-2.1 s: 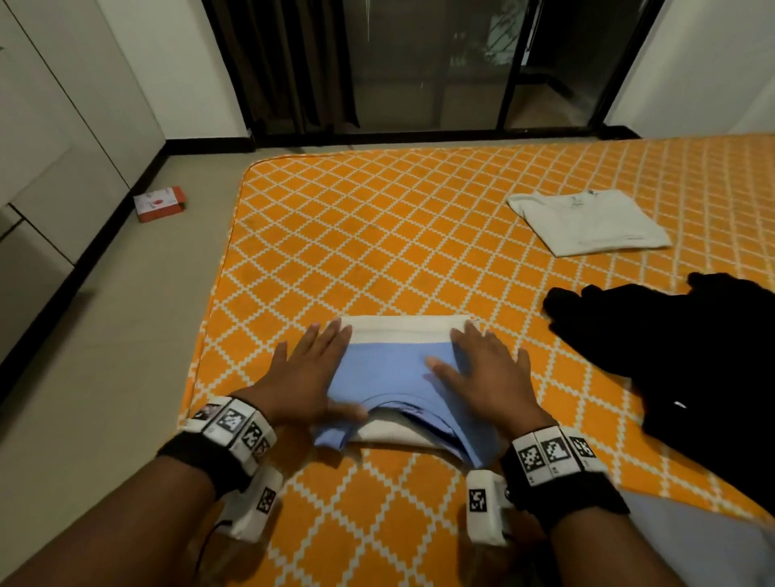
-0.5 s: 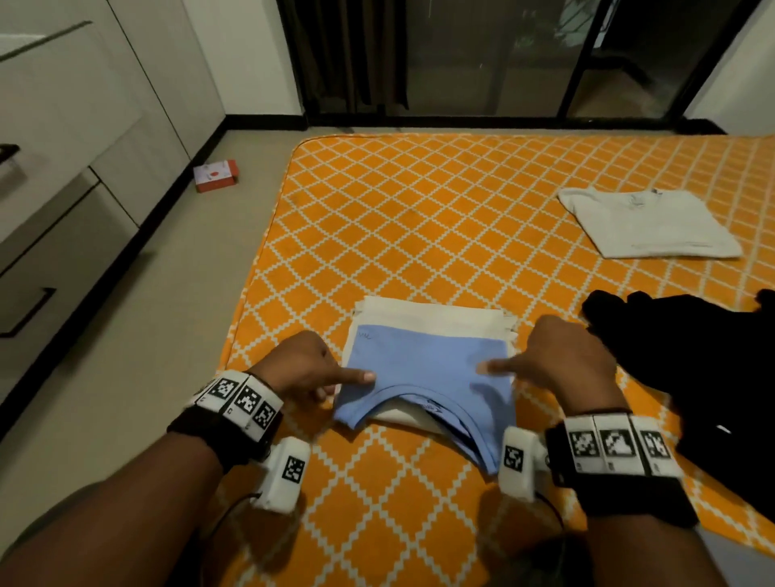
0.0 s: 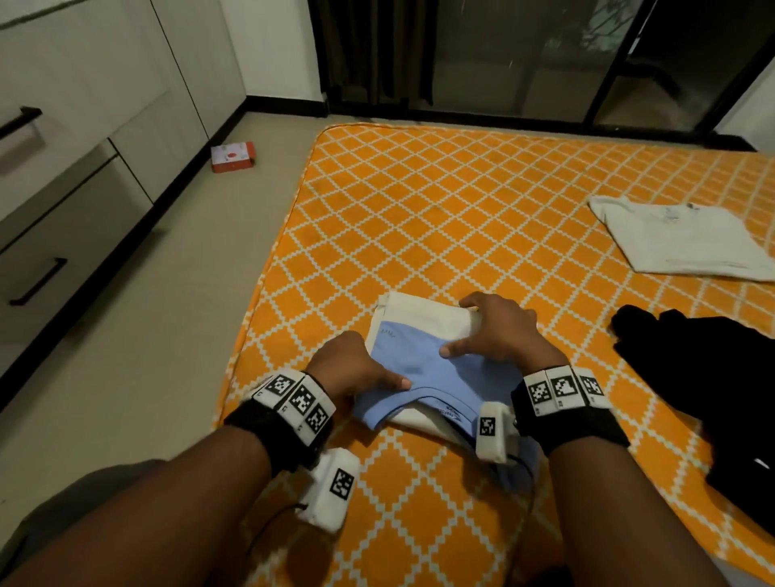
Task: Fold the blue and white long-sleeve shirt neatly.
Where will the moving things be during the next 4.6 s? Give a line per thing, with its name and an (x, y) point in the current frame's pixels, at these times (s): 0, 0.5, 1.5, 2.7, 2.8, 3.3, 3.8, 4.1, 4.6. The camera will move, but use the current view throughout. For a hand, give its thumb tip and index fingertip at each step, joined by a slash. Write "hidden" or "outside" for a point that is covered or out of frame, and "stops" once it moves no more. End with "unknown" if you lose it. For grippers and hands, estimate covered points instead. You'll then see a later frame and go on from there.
blue and white long-sleeve shirt: (430, 367) (437, 376) (465, 415) (457, 451) (459, 453) (458, 444) (459, 444) (473, 436) (471, 441)
left hand: (411, 381)/(364, 365) (400, 336)/(365, 324) (445, 426)/(403, 425) (458, 381)/(445, 374) (455, 384)/(448, 370) (444, 333)/(440, 338) (464, 354)/(448, 346) (485, 456)/(448, 410) (466, 441)/(430, 342)
right hand: (437, 350)/(460, 308) (463, 335)/(475, 326) (504, 402)/(518, 402) (479, 405)/(490, 392) (474, 413)/(485, 394) (489, 352)/(492, 354) (487, 348)/(489, 354) (490, 333)/(505, 334) (524, 342)/(562, 365)

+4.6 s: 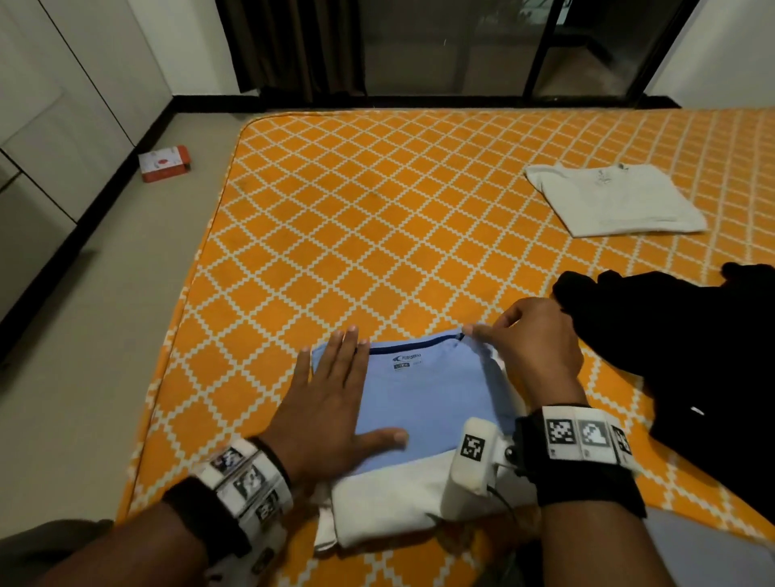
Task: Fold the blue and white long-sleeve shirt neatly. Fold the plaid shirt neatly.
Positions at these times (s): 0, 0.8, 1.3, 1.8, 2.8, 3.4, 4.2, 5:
blue and white long-sleeve shirt: (418, 433) (412, 430) (418, 411) (438, 390) (625, 195) stops
left hand: (407, 436)/(365, 336) (383, 521)/(338, 487) (420, 513)/(371, 496) (385, 421)/(367, 406) (596, 209)/(603, 212) (599, 255)/(571, 243) outside outside
right hand: (464, 322)/(503, 340) (475, 432)/(508, 395) (476, 417)/(503, 379) (525, 408)/(531, 409) (679, 189)/(685, 191) (770, 181)/(769, 198) outside outside

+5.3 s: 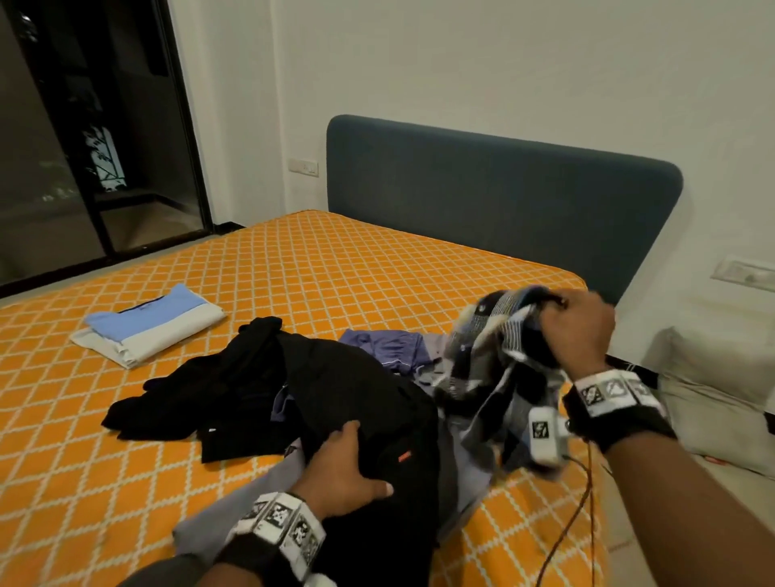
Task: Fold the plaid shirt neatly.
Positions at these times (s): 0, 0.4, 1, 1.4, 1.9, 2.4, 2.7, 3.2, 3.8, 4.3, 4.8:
plaid shirt: (503, 369) (466, 234) outside outside outside outside outside outside outside outside outside
left hand: (394, 487)/(360, 422) (393, 423)/(368, 375) outside outside outside outside outside outside outside outside outside
right hand: (549, 306)/(542, 305) (468, 148)/(454, 131) outside outside outside outside outside outside outside outside outside

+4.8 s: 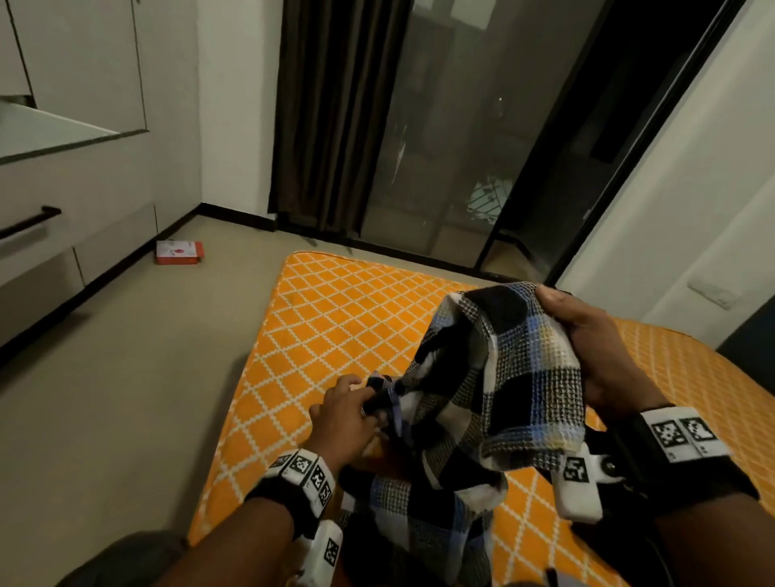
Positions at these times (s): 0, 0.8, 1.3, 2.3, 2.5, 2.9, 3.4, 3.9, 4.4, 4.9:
plaid shirt: (466, 418) (446, 406) (524, 295) (579, 280) (545, 332) (541, 338) (528, 355) (545, 356) (403, 343) (384, 395)
left hand: (379, 413)/(381, 393) (475, 278)/(456, 229) (386, 175)/(398, 181) outside outside outside outside outside (370, 198)/(348, 182) (332, 445)/(296, 399)
right hand: (543, 289)/(513, 289) (467, 292)/(460, 275) (679, 165)/(656, 175) outside outside outside outside outside (523, 225)/(530, 221) (464, 406)/(477, 412)

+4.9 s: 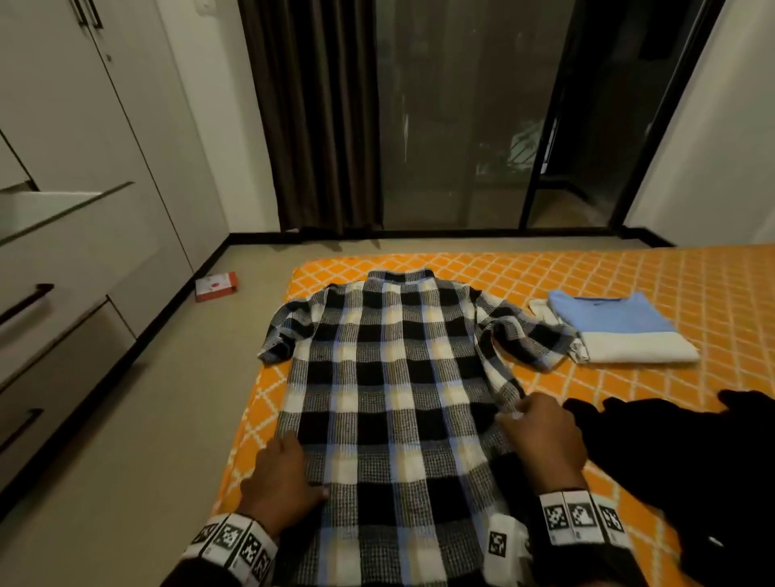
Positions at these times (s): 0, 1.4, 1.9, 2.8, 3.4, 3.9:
plaid shirt: (394, 418) (407, 436) (400, 425) (422, 408) (412, 409) (410, 406)
left hand: (339, 490)/(298, 437) (369, 497)/(348, 416) (331, 432)/(301, 369) (424, 429)/(387, 362) stops
right hand: (496, 417)/(516, 420) (461, 428)/(477, 406) (464, 428)/(513, 406) (480, 404)/(504, 406) (604, 346)/(612, 355) (467, 355)/(477, 326)

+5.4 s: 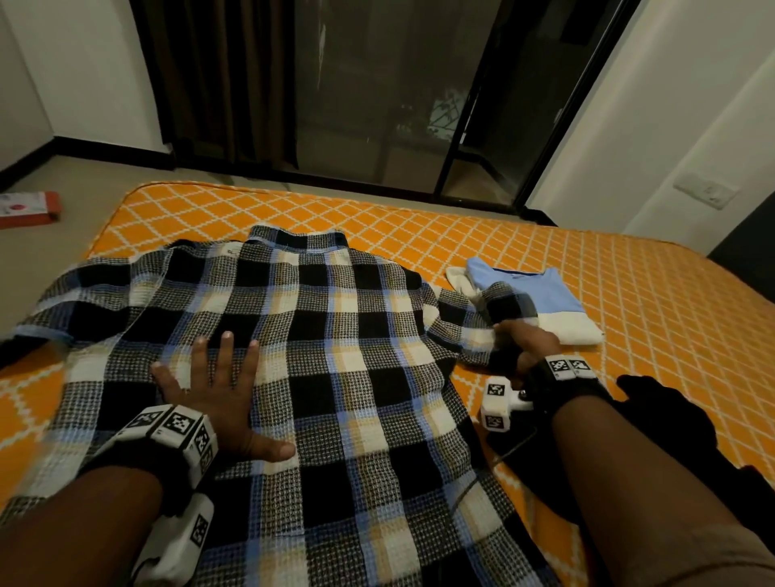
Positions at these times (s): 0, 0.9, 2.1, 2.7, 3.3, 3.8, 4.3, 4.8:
plaid shirt: (291, 405) (276, 406) (324, 403) (303, 400) (310, 406) (301, 404) (306, 408) (298, 416)
left hand: (302, 441)/(247, 344) (301, 445)/(253, 342) (423, 267)/(408, 266) (367, 306)/(345, 303) (409, 344)/(407, 326) (444, 332)/(445, 321) (422, 358)/(434, 319) (427, 344)/(414, 288)
right hand: (488, 331)/(498, 340) (340, 390)/(360, 368) (405, 396)/(445, 377) (375, 393)/(394, 351) (347, 419)/(365, 377) (352, 422)/(383, 368) (379, 418)/(436, 382) (367, 419)/(436, 385)

